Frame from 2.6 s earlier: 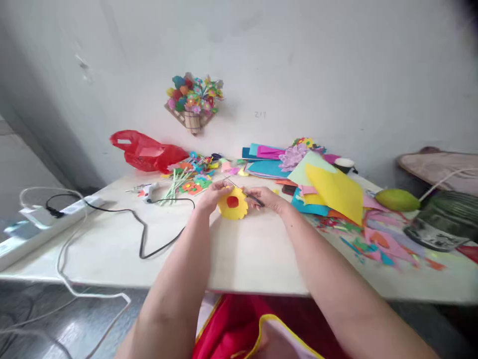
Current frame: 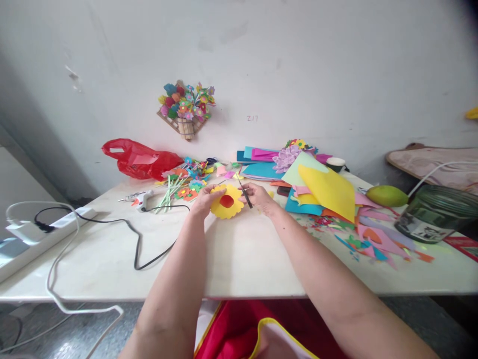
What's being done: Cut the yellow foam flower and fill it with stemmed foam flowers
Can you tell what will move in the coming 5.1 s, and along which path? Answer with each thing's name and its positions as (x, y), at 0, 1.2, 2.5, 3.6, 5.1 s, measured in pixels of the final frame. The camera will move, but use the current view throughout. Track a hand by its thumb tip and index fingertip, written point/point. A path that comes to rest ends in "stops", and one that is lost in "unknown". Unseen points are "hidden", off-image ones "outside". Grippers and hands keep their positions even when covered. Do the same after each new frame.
yellow foam flower with red center: (226, 201) (231, 201) (231, 197) (237, 198) (237, 192)
black-handled scissors: (244, 192) (249, 186) (246, 189) (249, 191) (256, 180)
left hand: (225, 191)/(222, 192) (226, 183)/(225, 194) (230, 186)/(220, 186) (233, 197)/(237, 179) (241, 190)/(239, 197)
right hand: (240, 200)/(239, 190) (244, 192)/(246, 183) (240, 195)/(242, 186) (244, 198)/(242, 188) (250, 186)/(252, 178)

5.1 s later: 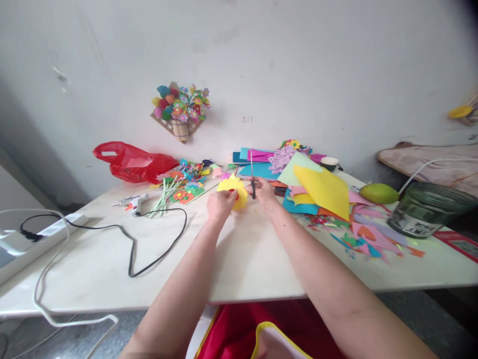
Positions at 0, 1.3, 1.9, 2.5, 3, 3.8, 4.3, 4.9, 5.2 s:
yellow foam flower with red center: (234, 193) (226, 190) (232, 191) (233, 187) (221, 184) (217, 184) (220, 185) stops
black-handled scissors: (252, 182) (241, 194) (243, 187) (247, 185) (245, 189) (240, 198) stops
left hand: (237, 192)/(235, 199) (236, 198)/(232, 192) (237, 193)/(234, 190) (246, 199)/(243, 191) (231, 191)/(228, 184) (226, 185)/(225, 187) stops
right hand: (246, 187)/(248, 179) (235, 198)/(236, 194) (238, 195)/(240, 186) (241, 190)/(242, 183) (241, 192)/(242, 194) (233, 201)/(236, 203) stops

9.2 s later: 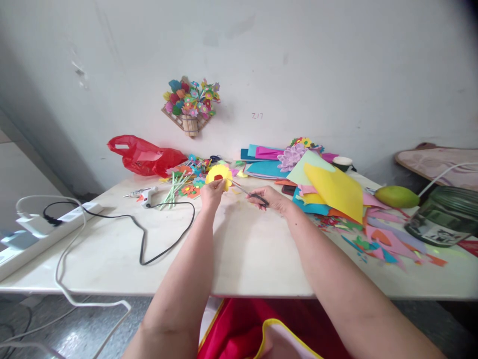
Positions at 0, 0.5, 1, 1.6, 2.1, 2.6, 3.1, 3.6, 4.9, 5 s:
left hand: (225, 180)/(225, 183) (224, 180)/(226, 183) (225, 180)/(226, 179) (228, 180)/(227, 179) (231, 183)/(228, 181) (234, 183)/(230, 183) (235, 183)/(231, 185) (233, 183)/(229, 185) (233, 180)/(232, 189) (233, 180)/(233, 189)
right hand: (247, 200)/(245, 201) (247, 199)/(246, 201) (246, 195)/(250, 201) (238, 198)/(238, 197) (238, 193)/(236, 196) (239, 192)/(240, 201) (238, 192)/(240, 201) (238, 192)/(240, 200) (241, 191)/(245, 198) (241, 191)/(245, 198)

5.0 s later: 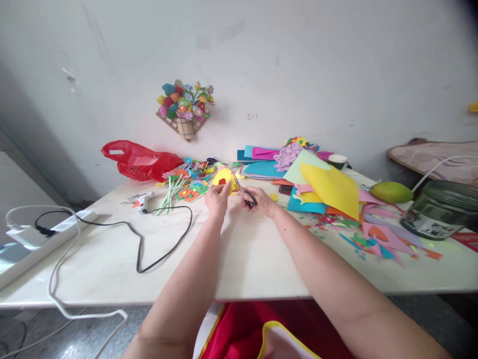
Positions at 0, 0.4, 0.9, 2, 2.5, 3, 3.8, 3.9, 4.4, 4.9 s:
left hand: (229, 182)/(229, 191) (230, 182)/(230, 191) (231, 182)/(230, 190) (228, 181)/(228, 190) (226, 181)/(226, 188) (226, 181)/(225, 189) (225, 181)/(223, 191) (225, 181)/(223, 192) (224, 181)/(222, 192) (220, 180)/(220, 190)

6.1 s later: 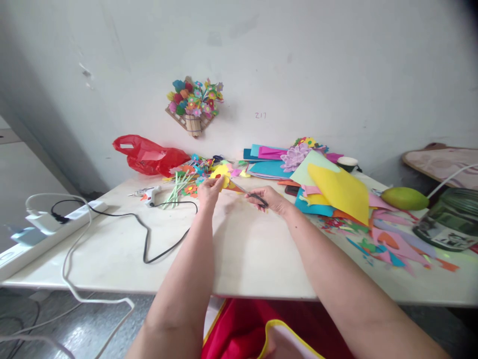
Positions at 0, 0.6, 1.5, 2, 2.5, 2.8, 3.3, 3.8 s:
yellow foam flower with red center: (220, 176) (220, 176) (221, 176) (222, 175) (225, 175) (229, 174) stops
black-handled scissors: (249, 194) (248, 194) (249, 193) (249, 194) (256, 193) (256, 195) (260, 193) (261, 194)
right hand: (247, 200)/(244, 199) (246, 200)/(244, 199) (247, 198)/(243, 198) (248, 197)/(244, 200) (256, 200)/(250, 200) stops

